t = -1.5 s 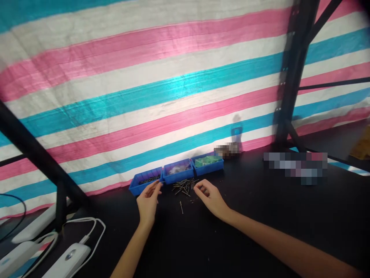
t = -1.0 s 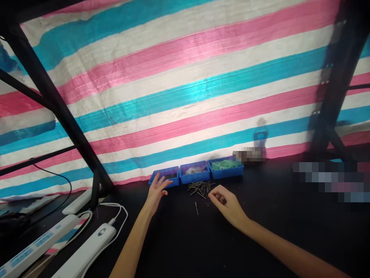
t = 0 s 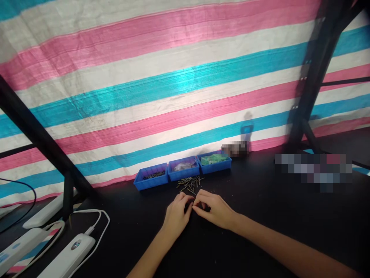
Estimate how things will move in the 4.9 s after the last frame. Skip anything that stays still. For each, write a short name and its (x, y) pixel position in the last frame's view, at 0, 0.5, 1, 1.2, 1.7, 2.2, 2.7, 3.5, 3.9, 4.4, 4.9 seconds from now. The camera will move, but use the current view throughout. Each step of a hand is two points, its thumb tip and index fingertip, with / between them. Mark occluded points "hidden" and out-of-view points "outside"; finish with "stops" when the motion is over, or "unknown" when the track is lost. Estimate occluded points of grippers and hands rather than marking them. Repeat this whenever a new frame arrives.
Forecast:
thin metal pin: (191, 204) (193, 203) (194, 197) (196, 197) (197, 197) (196, 196) (195, 195) (196, 195) (171, 181) hidden hidden
left hand: (191, 203)/(196, 202) (191, 204)/(192, 202) (192, 198)/(192, 198) (196, 199)/(196, 199) (199, 199)/(198, 199) (196, 197)/(195, 197) (194, 196)/(194, 196) (197, 198)/(197, 198) (170, 182)/(169, 179) (152, 179)/(151, 171) (194, 208)/(199, 195)
right hand: (197, 208)/(196, 210) (197, 205)/(198, 206) (198, 202)/(198, 203) (198, 206)/(200, 207) (199, 207)/(201, 210) (198, 205)/(197, 203) (198, 199)/(197, 199) (199, 194)/(198, 196) (197, 200)/(196, 203) (197, 204)/(195, 207) (200, 199)/(195, 195)

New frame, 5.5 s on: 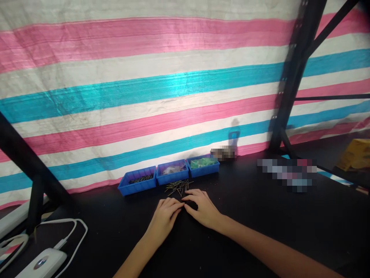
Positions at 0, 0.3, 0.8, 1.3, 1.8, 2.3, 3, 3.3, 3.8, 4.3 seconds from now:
thin metal pin: hidden hidden (174, 207) (174, 207) (174, 208) (173, 208) (179, 208) (179, 209) (181, 210) (182, 208)
left hand: (181, 208)/(187, 206) (179, 207)/(180, 209) (178, 206)/(176, 207) (177, 207)/(174, 205) (176, 205)/(173, 208) (170, 202)/(174, 197) (181, 210)/(176, 209) (178, 211)/(176, 211) (182, 213)/(181, 209) (183, 210)/(182, 211)
right hand: (187, 205)/(182, 200) (187, 206)/(182, 202) (186, 206)/(182, 202) (186, 205)/(183, 202) (186, 206)/(183, 203) (186, 206)/(183, 203) (186, 208)/(182, 205) (185, 208)/(182, 206) (184, 212)/(183, 211) (183, 208)/(183, 208)

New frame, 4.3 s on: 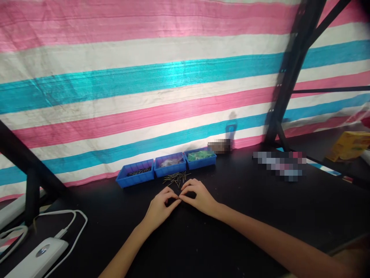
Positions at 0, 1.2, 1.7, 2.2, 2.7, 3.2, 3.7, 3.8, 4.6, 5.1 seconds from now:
thin metal pin: (179, 198) (145, 173) hidden hidden hidden hidden hidden hidden hidden hidden
left hand: (180, 200)/(180, 201) (145, 178)/(143, 172) (138, 175)/(130, 165) (173, 196)/(176, 188) (167, 194)/(170, 192) (176, 195)/(174, 197) (176, 193)/(176, 196) (177, 194)/(176, 196) (177, 194)/(177, 196) (181, 200)/(180, 200)
right hand: (181, 198)/(180, 198) (184, 189)/(181, 187) (183, 192)/(180, 187) (180, 198)/(178, 186) (179, 201)/(175, 189) (181, 195)/(176, 190) (181, 194)/(180, 197) (181, 194)/(180, 197) (180, 199)/(179, 202) (180, 193)/(179, 196)

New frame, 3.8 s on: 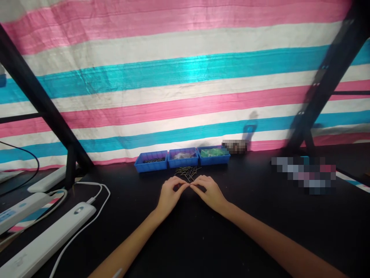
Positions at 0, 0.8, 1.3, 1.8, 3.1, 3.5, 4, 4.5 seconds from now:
thin metal pin: (190, 184) (188, 187) (190, 187) (175, 171) hidden hidden hidden hidden
left hand: (189, 184)/(188, 186) (189, 185)/(188, 186) (192, 190)/(190, 190) (174, 173)/(173, 172) (187, 185)/(192, 185) (187, 185)/(191, 183) (188, 186)/(192, 180) (187, 186)/(191, 184)
right hand: (192, 185)/(191, 188) (191, 190)/(190, 192) (192, 184)/(191, 186) (193, 184)/(191, 184) (194, 192)/(190, 191) stops

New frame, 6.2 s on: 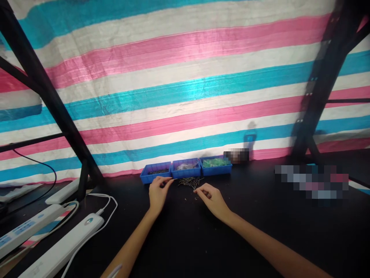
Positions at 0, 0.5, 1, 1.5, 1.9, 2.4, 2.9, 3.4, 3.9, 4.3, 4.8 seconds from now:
thin metal pin: (175, 179) (160, 174) (169, 179) (178, 185) (187, 190) (191, 193) (194, 192) (196, 194) (158, 171) hidden hidden
left hand: (173, 180)/(172, 179) (159, 175)/(158, 176) (163, 186)/(166, 186) (165, 188)/(165, 189) (185, 190)/(184, 190) (190, 190)/(189, 190) (192, 193)/(192, 192) (196, 197)/(196, 198) (158, 172)/(156, 169) (165, 175)/(162, 168) (191, 201)/(195, 194)
right hand: (199, 190)/(196, 194) (197, 190)/(195, 195) (198, 191)/(196, 196) (197, 194)/(195, 198) (195, 201)/(194, 197) (195, 202)/(192, 201) (196, 196)/(195, 198) (197, 193)/(195, 196) (197, 194)/(195, 196) (197, 198)/(194, 199) (198, 199)/(194, 188)

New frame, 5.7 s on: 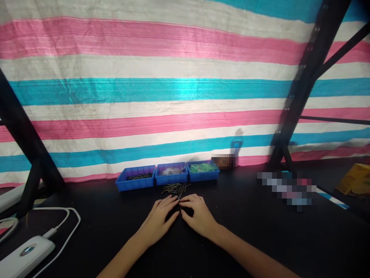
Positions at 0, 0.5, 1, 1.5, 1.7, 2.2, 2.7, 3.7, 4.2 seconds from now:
thin metal pin: hidden hidden (177, 209) (177, 206) (178, 204) (180, 204) (178, 203) (160, 184) (136, 175)
left hand: (177, 213)/(181, 201) (176, 213)/(182, 203) (176, 213)/(181, 205) (176, 209)/(180, 208) (176, 207)/(177, 207) (177, 208)/(181, 206) (176, 205)/(178, 203) (158, 190)/(156, 184) (135, 179)/(132, 174)
right hand: (183, 211)/(177, 205) (182, 213)/(178, 211) (180, 210)/(178, 211) (180, 209)/(177, 208) (183, 208)/(178, 204) (180, 214)/(181, 217) (181, 208)/(178, 210) (183, 205)/(180, 203) (184, 207)/(180, 203)

